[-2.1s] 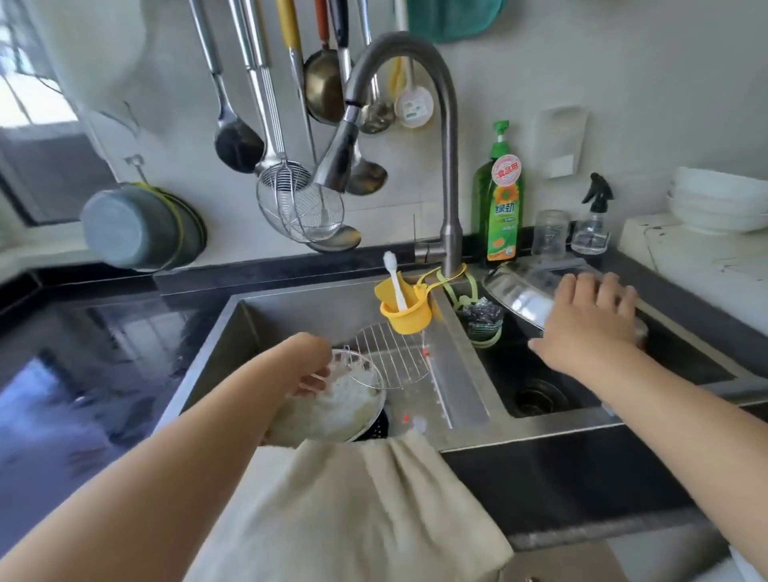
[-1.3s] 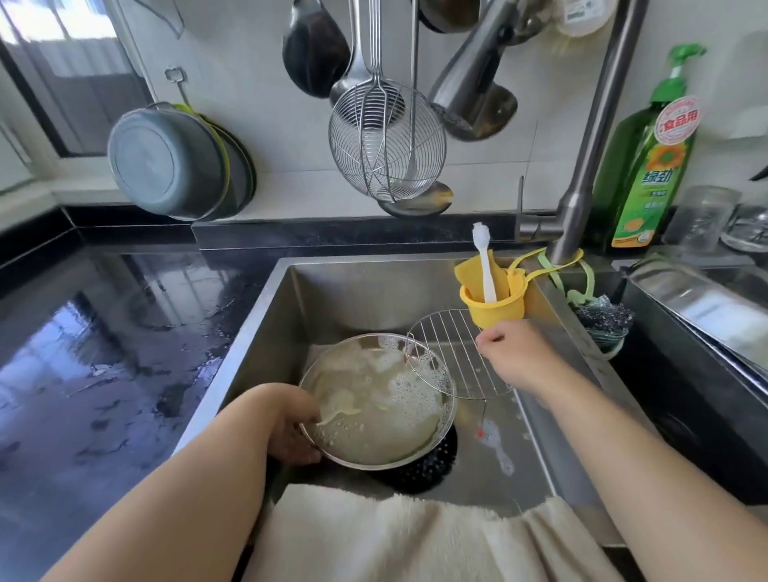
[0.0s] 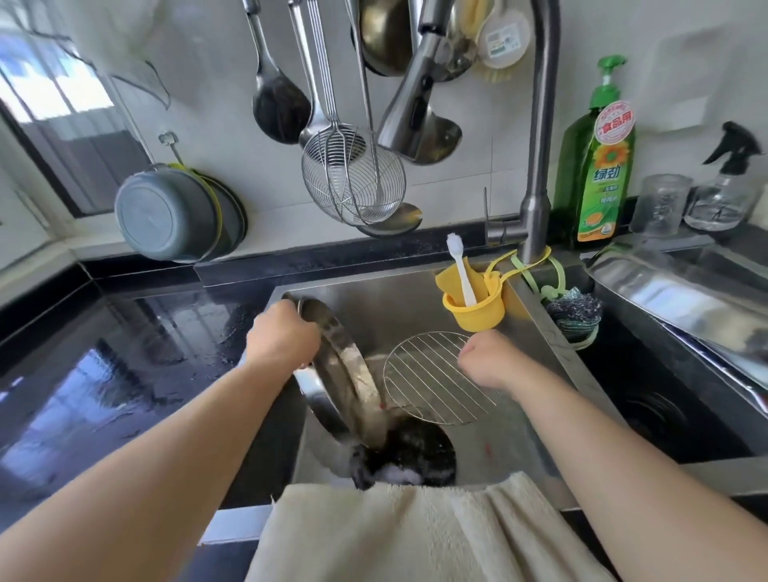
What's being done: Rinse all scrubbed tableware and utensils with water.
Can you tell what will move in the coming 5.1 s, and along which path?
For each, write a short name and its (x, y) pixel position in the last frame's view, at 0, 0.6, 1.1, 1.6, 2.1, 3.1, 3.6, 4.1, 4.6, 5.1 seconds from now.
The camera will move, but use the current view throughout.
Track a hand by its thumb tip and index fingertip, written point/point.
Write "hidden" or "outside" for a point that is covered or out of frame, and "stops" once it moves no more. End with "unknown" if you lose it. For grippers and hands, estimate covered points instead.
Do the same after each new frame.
round steel dish: (337, 374) (337, 333) (390, 326) (378, 339) (380, 346) (425, 405) (436, 403) (432, 385) (443, 378) (445, 375)
wire steamer rack with orange feet: (439, 377) (420, 385) (367, 442) stops
pull-out faucet spray head: (412, 102) (412, 102) (412, 102) (412, 102) (412, 120) (411, 211) (446, 236) (428, 236) (419, 228) (468, 229)
thin metal faucet lever: (487, 214) (487, 214) (483, 204) (449, 227) (449, 227) hidden hidden hidden hidden hidden
left hand: (299, 334)/(300, 330) (306, 301)/(303, 291) (318, 344)/(312, 336) (308, 357)/(300, 348) (306, 366)/(317, 356) (332, 369)/(343, 374) (369, 406)/(365, 403) (361, 363)/(369, 364) (370, 362)/(384, 335) (387, 369)/(396, 355)
right hand: (466, 360)/(464, 363) (469, 349)/(464, 355) (487, 229)/(497, 219) (447, 144)/(444, 119) (402, 85)/(398, 90) (396, 195)/(405, 182) (423, 224)/(436, 212) (414, 218)/(423, 209) (403, 212)/(418, 203) (454, 214)/(461, 199)

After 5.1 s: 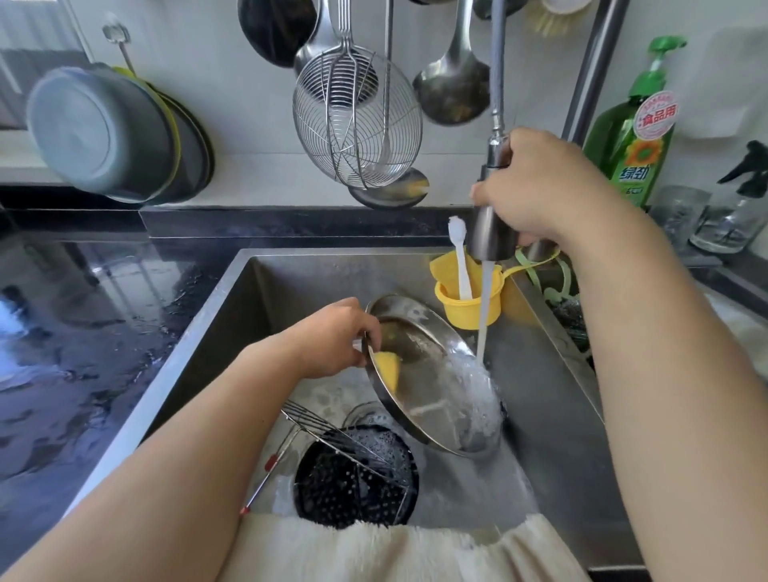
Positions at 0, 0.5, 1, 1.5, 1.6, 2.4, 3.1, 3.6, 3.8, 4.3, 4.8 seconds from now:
round steel dish: (433, 376) (440, 371) (398, 334) (381, 355) (384, 357) (394, 353) (361, 344) (354, 345) (354, 340) (366, 341) (369, 340)
pull-out faucet spray head: (493, 206) (428, 195) (494, 197) (441, 199) (432, 199) (420, 200) (475, 198) (421, 194) (410, 192) (415, 194) (471, 193)
left hand: (367, 361)/(379, 346) (387, 361)/(397, 340) (384, 314)/(373, 315) (351, 288)/(356, 289) (353, 294)/(363, 295) (359, 302)/(382, 297) (310, 276)/(317, 275) (317, 279)/(322, 282) (325, 280)/(330, 281) (350, 276)/(350, 279) (401, 292)/(375, 294)
right hand: (481, 185)/(491, 169) (416, 170)/(437, 161) (478, 180)/(493, 163) (428, 176)/(449, 168) (422, 176)/(442, 166) (405, 179)/(422, 167) (458, 180)/(477, 164) (414, 174)/(428, 165) (404, 171)/(418, 165) (407, 172)/(422, 163) (456, 174)/(471, 162)

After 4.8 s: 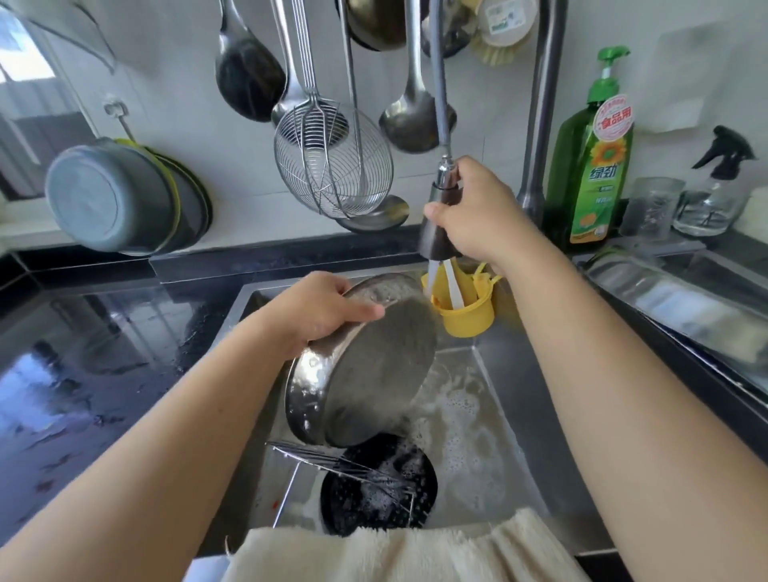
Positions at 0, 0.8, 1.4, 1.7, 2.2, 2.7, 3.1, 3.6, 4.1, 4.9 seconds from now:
round steel dish: (364, 360) (366, 388) (353, 377) (346, 342) (301, 328) (426, 295) (647, 254) (658, 306) (682, 296) (682, 296)
wire steamer rack with orange feet: (340, 466) (340, 466) (340, 466) (340, 466) (340, 466) (340, 466) (340, 466) (351, 479) (362, 492) (327, 395)
pull-out faucet spray head: (440, 216) (371, 226) (423, 230) (401, 77) stops
thin metal faucet lever: hidden (487, 212) (466, 213) (459, 213) (478, 208) (478, 208) (478, 208) (478, 208) (478, 208) (458, 215)
left hand: (388, 312)/(366, 316) (297, 380)/(292, 395) (314, 355)/(317, 352) (306, 289)/(313, 268) (235, 200)/(229, 229) (328, 315)/(330, 304) (644, 237)/(637, 220) (561, 274)/(552, 272) (343, 464)/(334, 453) (289, 350)/(288, 361)
right hand: (425, 200)/(437, 187) (358, 205)/(374, 197) (402, 217)/(415, 201) (475, 236)/(448, 222) (498, 205)/(484, 187) outside/(749, 170) outside outside (434, 350)/(429, 343) (457, 221)/(458, 194)

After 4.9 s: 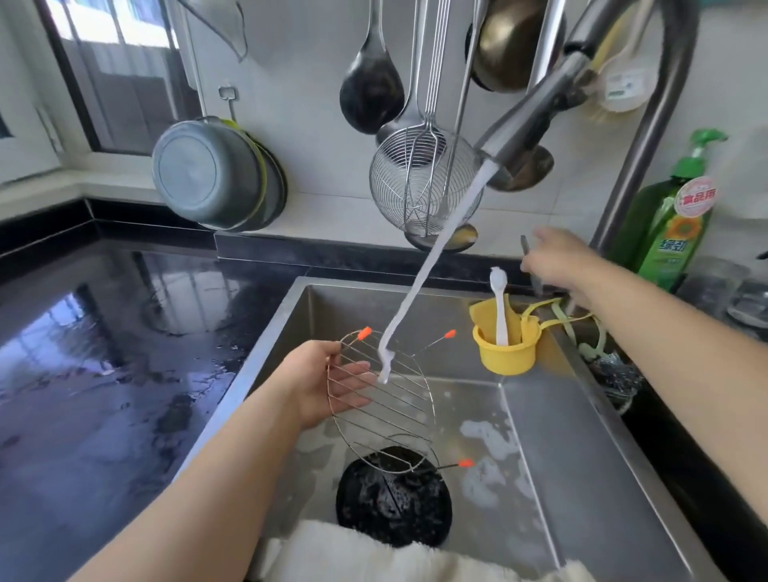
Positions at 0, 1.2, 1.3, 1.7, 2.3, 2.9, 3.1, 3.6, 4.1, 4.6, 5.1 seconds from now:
wire steamer rack with orange feet: (384, 402) (414, 407) (414, 410) (418, 419) (412, 408) (412, 388) (397, 374) (400, 371) (405, 449) (397, 434) (389, 411)
pull-out faucet spray head: (528, 120) (450, 300) (456, 305) (435, 294) (491, 301) (489, 305) (508, 309) (455, 305) (449, 298) (511, 302) (500, 310)
left hand: (341, 349)/(342, 360) (362, 366)/(385, 370) (361, 363)/(384, 372) (366, 367)/(394, 373) (359, 348)/(381, 348) (358, 332)/(379, 330) (337, 330)/(357, 323) (334, 336)/(352, 331) (367, 394)/(386, 394) (353, 379)/(369, 368) (333, 365)/(351, 358)
right hand: (526, 262)/(529, 236) (442, 307)/(448, 282) (449, 307)/(456, 284) (409, 295)/(428, 275) (464, 297)/(487, 283) (457, 303)/(479, 284) (473, 312)/(491, 291) (433, 310)/(445, 289) (424, 297)/(440, 279) (483, 301)/(501, 281) (473, 310)/(486, 292)

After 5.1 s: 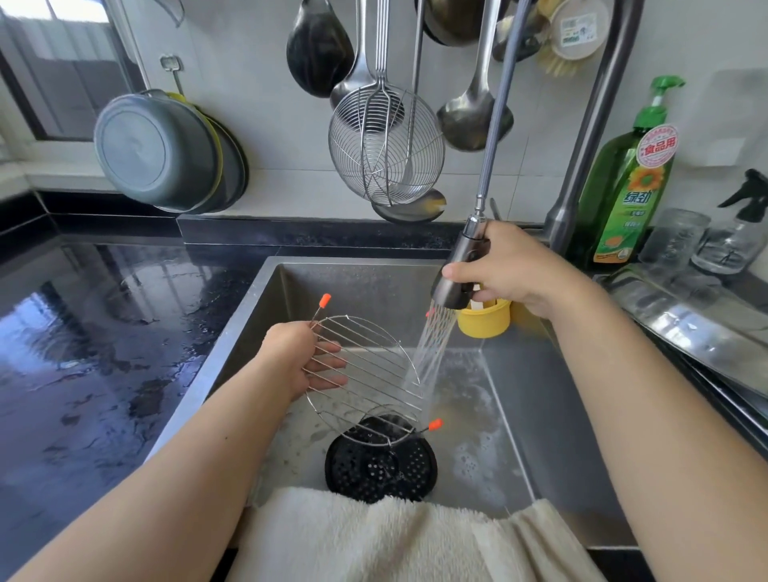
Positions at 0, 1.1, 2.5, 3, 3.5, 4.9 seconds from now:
round steel dish: (698, 324) (698, 324) (698, 324) (698, 324) (703, 336) (727, 345)
wire steamer rack with orange feet: (364, 380) (389, 389) (403, 344) (725, 216) outside (762, 298)
pull-out faucet spray head: (461, 268) (440, 258) (474, 60) stops
left hand: (308, 341)/(325, 333) (334, 352)/(348, 348) (379, 332)/(391, 344) unknown
right hand: (440, 273)/(453, 255) (417, 263)/(433, 240) (586, 272)/(574, 255) outside outside outside

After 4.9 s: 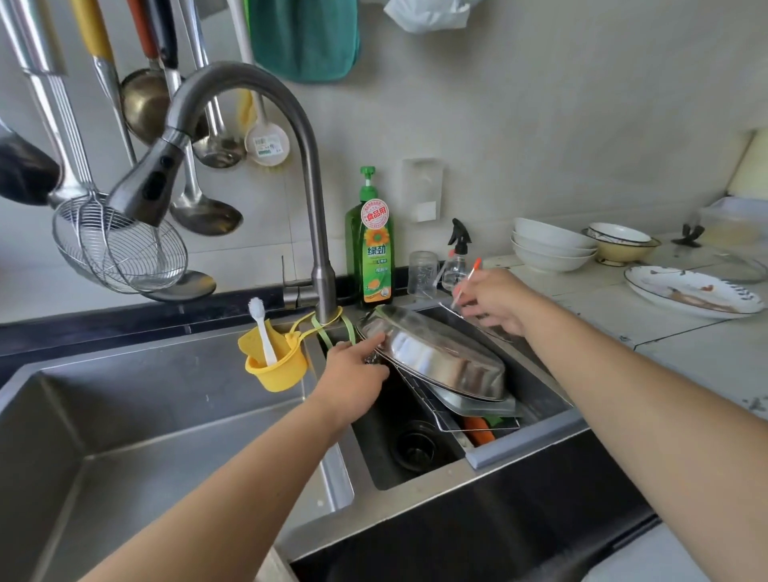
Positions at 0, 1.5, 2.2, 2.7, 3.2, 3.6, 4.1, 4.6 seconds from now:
round steel dish: (434, 350) (370, 352) stops
wire steamer rack with orange feet: (450, 312) (148, 335) stops
black perforated disc: hidden (195, 535) (116, 491) (119, 484) (109, 497) (141, 464) (167, 450) (172, 456)
pull-out faucet spray head: (149, 181) (149, 181) (149, 181) (149, 181) (149, 181) (147, 181) (169, 352) (181, 337)
thin metal faucet lever: (284, 276) (284, 276) (263, 273) (256, 274) (204, 296) stops
left hand: (381, 365)/(384, 327) (146, 516)/(146, 521) (61, 471)/(80, 471) (62, 459)/(75, 464) (55, 470)/(73, 472) (78, 476)/(105, 464) (98, 464)/(124, 450) (105, 459)/(133, 447)
right hand: (462, 290)/(453, 298) (265, 396)/(257, 394) (252, 300)/(263, 307) (262, 305)/(278, 294) (255, 221)/(251, 220) (138, 140)/(138, 151) (137, 338)/(157, 331) (148, 333)/(171, 316)

